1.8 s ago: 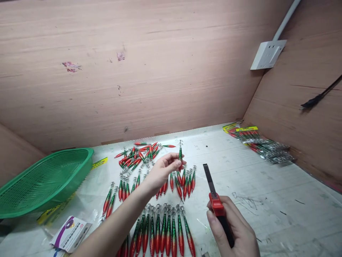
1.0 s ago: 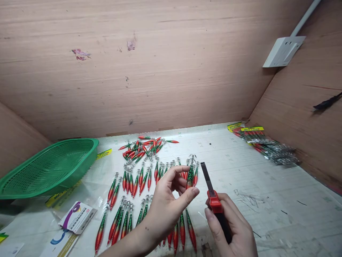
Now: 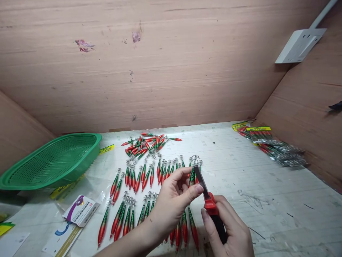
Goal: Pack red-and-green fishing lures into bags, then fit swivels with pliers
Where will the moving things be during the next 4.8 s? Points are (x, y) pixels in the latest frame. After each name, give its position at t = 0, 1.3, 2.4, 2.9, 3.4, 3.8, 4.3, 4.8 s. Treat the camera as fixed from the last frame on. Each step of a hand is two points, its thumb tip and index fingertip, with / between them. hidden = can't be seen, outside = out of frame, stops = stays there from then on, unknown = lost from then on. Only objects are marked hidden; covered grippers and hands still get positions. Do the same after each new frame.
red-and-black pliers: (210, 204) (207, 204) (237, 198) (230, 198) (223, 198) (217, 201) (234, 193) (245, 195)
red-and-green fishing lure: (192, 178) (192, 181) hidden (194, 222) stops
red-and-green fishing lure: (175, 139) (175, 139) (175, 139) (180, 134) (191, 159) (196, 175) (199, 205) (206, 232)
left hand: (206, 186)/(196, 172) (196, 181)/(200, 186) (195, 198)/(193, 192) (185, 133)/(183, 129) (189, 163)/(179, 161) (195, 177)/(188, 178) (207, 201)/(199, 195) (202, 206)/(202, 204)
right hand: (205, 211)/(202, 217) (203, 211)/(197, 213) (230, 205)/(225, 207) unknown

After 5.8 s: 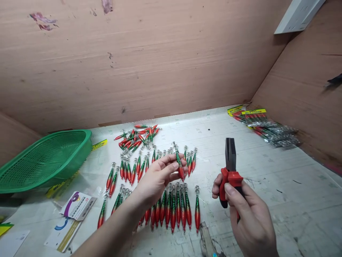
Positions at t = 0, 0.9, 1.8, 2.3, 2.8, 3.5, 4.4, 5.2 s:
red-and-black pliers: (231, 178) (248, 177) (246, 179) hidden hidden (225, 174) (218, 180) (230, 174)
red-and-green fishing lure: (180, 163) (212, 206) (200, 205) (194, 204) stops
red-and-green fishing lure: hidden hidden hidden hidden hidden (146, 131) (112, 143) (138, 165)
left hand: (181, 163)/(183, 157) (210, 225)/(213, 221) (216, 222)/(201, 181) (152, 126)/(149, 124) (154, 134)/(153, 134) (152, 136)/(148, 133) (117, 141)/(112, 142) (133, 171)/(139, 164)
right hand: (228, 184)/(219, 182) (244, 183)/(233, 180) (237, 183)/(231, 183) unknown

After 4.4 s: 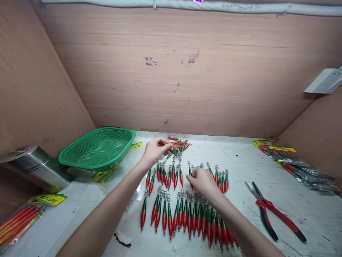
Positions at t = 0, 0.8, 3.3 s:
red-and-black pliers: (263, 203) (264, 206) (277, 221)
red-and-green fishing lure: (170, 146) (204, 168) (224, 200)
red-and-green fishing lure: (191, 175) hidden (197, 178)
left hand: (176, 146)/(169, 145) (206, 171)/(204, 168) (240, 204)/(225, 197)
right hand: (186, 178)/(189, 176) (264, 220)/(273, 224) (270, 222)/(264, 236)

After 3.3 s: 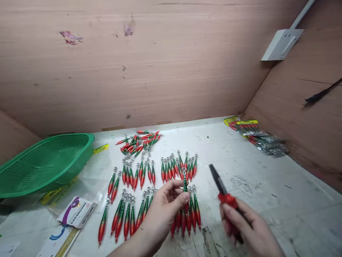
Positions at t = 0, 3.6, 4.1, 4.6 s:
red-and-black pliers: (227, 201) hidden (241, 186) (225, 192)
red-and-green fishing lure: (185, 189) (210, 210) stops
red-and-green fishing lure: hidden hidden (155, 137) (190, 161)
left hand: (192, 194)/(184, 187) (167, 140)/(164, 136) (154, 137)/(155, 134) (182, 167)/(182, 162)

